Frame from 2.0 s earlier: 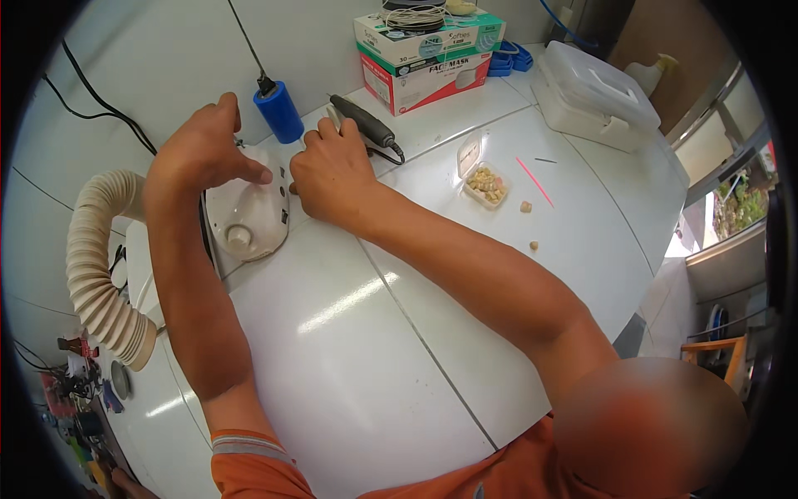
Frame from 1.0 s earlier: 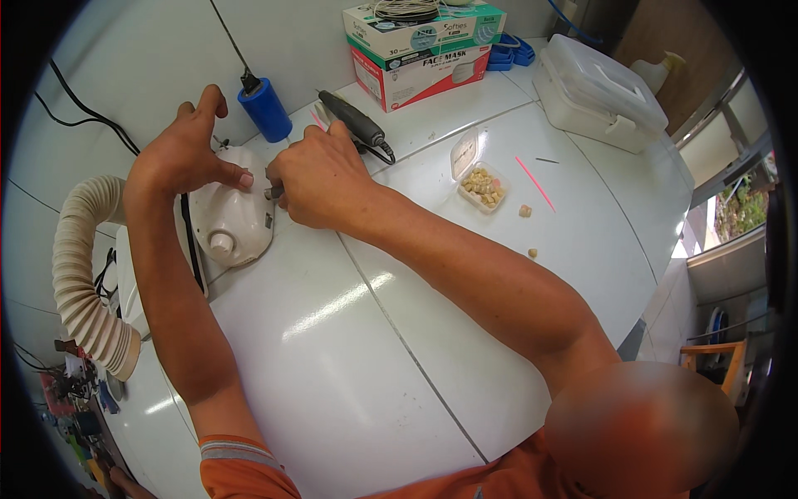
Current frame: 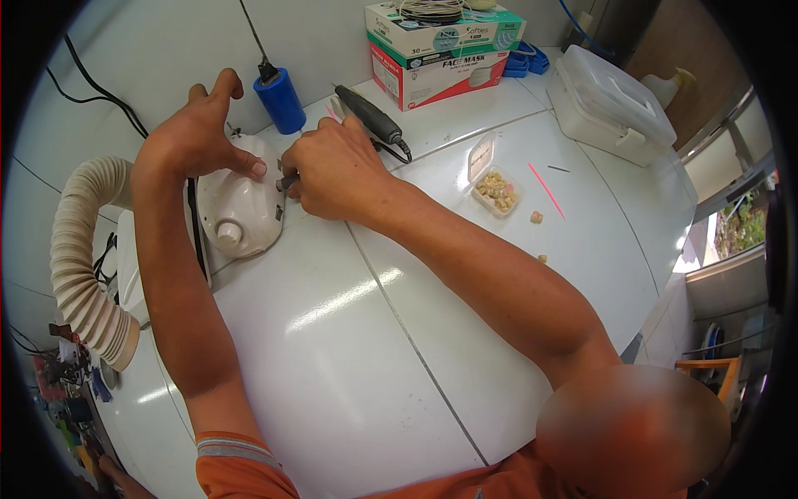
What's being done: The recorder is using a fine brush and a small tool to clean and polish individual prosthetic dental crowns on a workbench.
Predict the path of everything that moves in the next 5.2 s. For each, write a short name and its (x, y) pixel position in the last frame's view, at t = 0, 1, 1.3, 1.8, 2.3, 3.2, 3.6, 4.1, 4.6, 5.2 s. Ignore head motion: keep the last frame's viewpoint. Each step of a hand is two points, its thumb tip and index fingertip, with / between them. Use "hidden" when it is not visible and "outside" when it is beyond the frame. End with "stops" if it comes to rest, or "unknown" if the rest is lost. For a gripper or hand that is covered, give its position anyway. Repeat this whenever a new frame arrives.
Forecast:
small ivory dental crown: (542, 258) (542, 258) (542, 258) (542, 258) (542, 258) (542, 258) (542, 258) (542, 258) (535, 263) (520, 234)
right hand: (301, 191)/(300, 179) (302, 192)/(299, 181) (295, 191)/(294, 177) (290, 190)/(289, 176) (497, 112)/(487, 98) (530, 188)/(524, 182) (523, 218)/(523, 212) (559, 227)/(556, 220) (552, 222)/(546, 215) (542, 224)/(545, 211)

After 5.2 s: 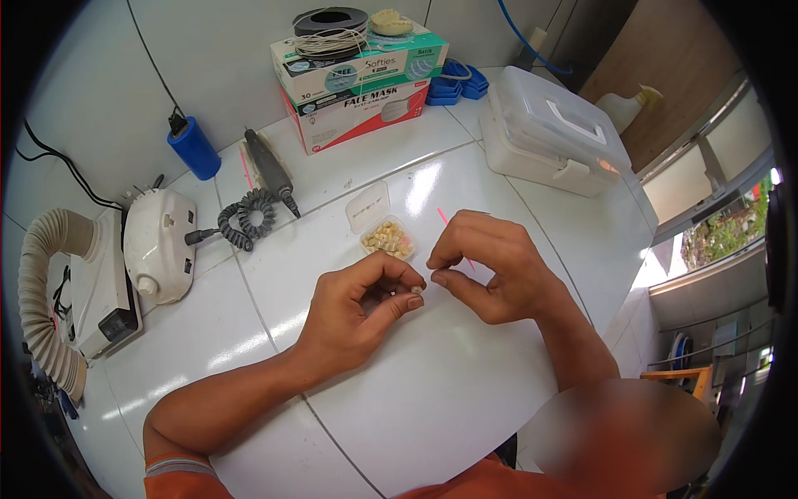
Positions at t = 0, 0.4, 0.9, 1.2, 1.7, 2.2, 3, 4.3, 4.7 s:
right hand: (444, 278)/(444, 266) (434, 297)/(433, 286) (435, 300)/(435, 285) (435, 300)/(438, 287) (433, 298)/(439, 287) stops

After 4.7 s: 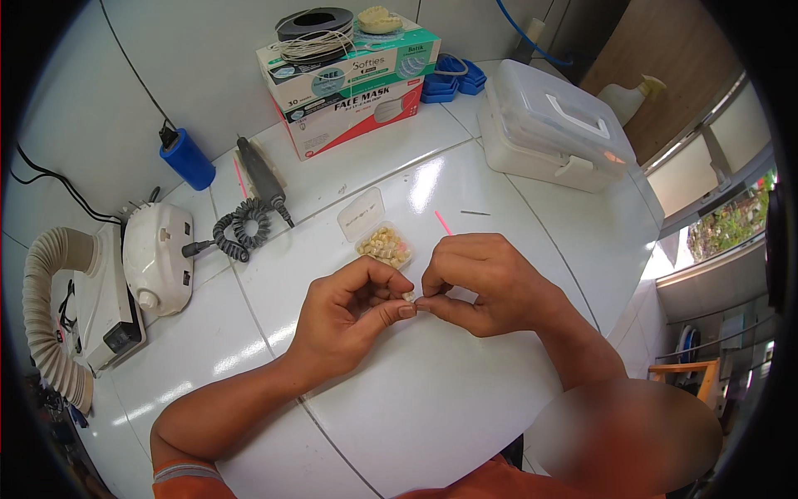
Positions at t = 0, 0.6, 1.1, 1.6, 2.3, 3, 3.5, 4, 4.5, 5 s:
small ivory dental crown: (408, 296) (402, 288) (405, 293) (406, 297) (529, 294) hidden hidden (392, 271) (411, 291) (403, 295)
left hand: (408, 304)/(405, 291) (402, 300)/(401, 282) (401, 302)/(403, 289) (394, 305)/(408, 294) (402, 307)/(407, 299) (394, 282)/(404, 267) (398, 277)/(406, 258) (390, 276)/(385, 257) (408, 304)/(407, 281) (407, 309)/(400, 288)
right hand: (428, 303)/(440, 293) (467, 227)/(474, 218) (461, 234)/(467, 225) (457, 235)/(465, 228) (486, 223)/(497, 216) (484, 321)/(477, 316) (446, 304)/(425, 302) (402, 264)/(400, 262) (419, 294)/(421, 285) (444, 252)/(450, 240)

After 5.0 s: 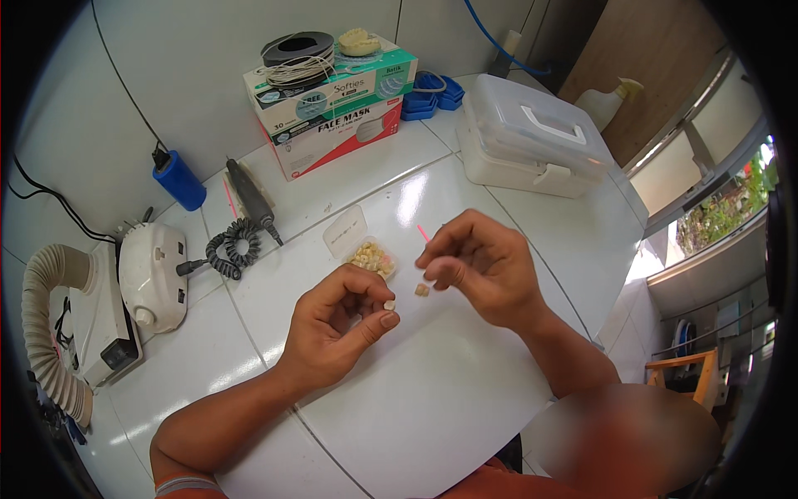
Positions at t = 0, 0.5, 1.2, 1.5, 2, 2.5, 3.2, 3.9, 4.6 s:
thin pink micro brush: (424, 235) (439, 250) (446, 231) (484, 263) (456, 284) (452, 280) (448, 279) (446, 285) (443, 278)
left hand: (395, 320)/(387, 299) (397, 326)/(388, 309) (389, 323)/(399, 309) (383, 320)/(395, 308) (385, 316)/(392, 303) (393, 321)/(392, 307) (392, 318)/(391, 305) (391, 325)/(388, 312) (394, 329)/(389, 316)
right hand: (427, 264)/(433, 251) (450, 259)/(453, 257) (449, 246)/(444, 238) (446, 278)/(458, 264) (423, 299)/(422, 291) (423, 294)/(417, 292) (418, 296)/(416, 293) (413, 299)/(415, 300) (420, 292)/(414, 294)

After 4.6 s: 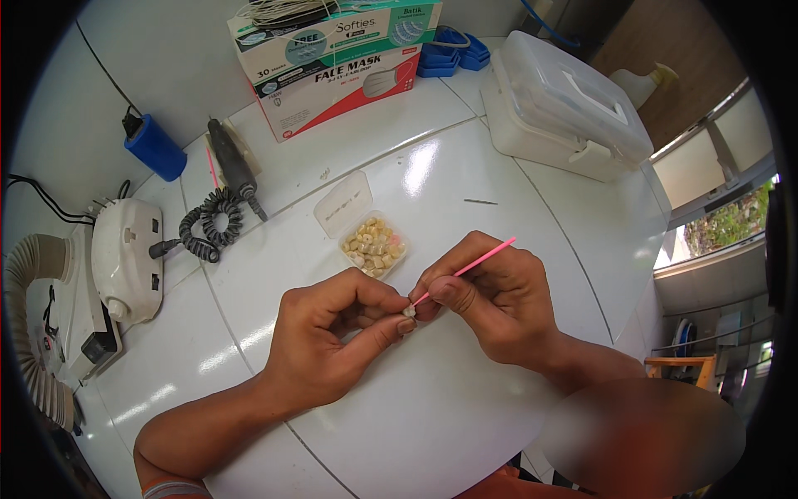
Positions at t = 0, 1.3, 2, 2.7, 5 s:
small ivory dental crown: (409, 311) (410, 313) (412, 312) (411, 317) (428, 331)
left hand: (400, 326)/(395, 310) (398, 328)/(396, 314) (401, 329)/(396, 313) (401, 332)/(397, 319) (411, 346)/(413, 330)
right hand: (435, 285)/(428, 287) (437, 285)/(433, 290) (439, 286)/(432, 288) (430, 295)/(427, 299) (680, 488)/(639, 478)

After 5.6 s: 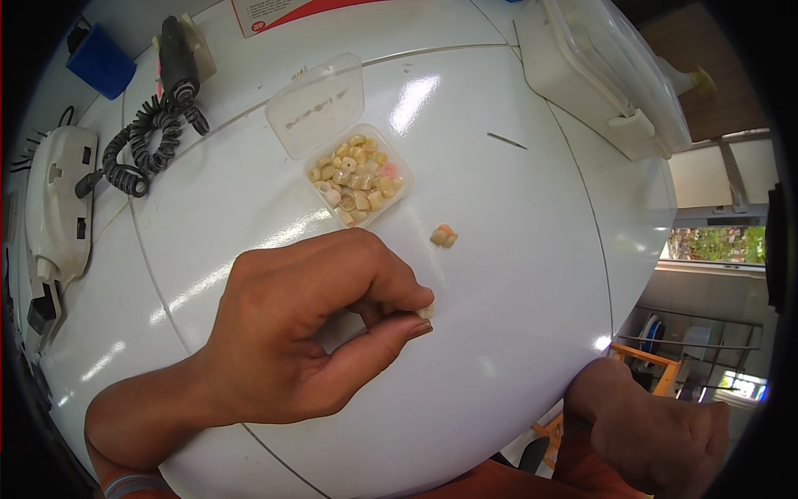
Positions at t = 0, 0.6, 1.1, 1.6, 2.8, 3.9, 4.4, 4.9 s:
small ivory dental crown: (425, 311) (423, 312) (423, 307) (425, 305) (420, 284) (402, 267) (397, 270) (403, 289)
thin pink micro brush: hidden hidden hidden hidden (626, 145) (590, 211) (530, 212) (513, 255)
left hand: (401, 326)/(407, 307) (398, 324)/(405, 307) (401, 325)/(410, 301) (398, 322)/(403, 298) (407, 308)/(404, 288) (397, 289)/(393, 260) (392, 287)/(381, 266) (405, 303)/(387, 283)

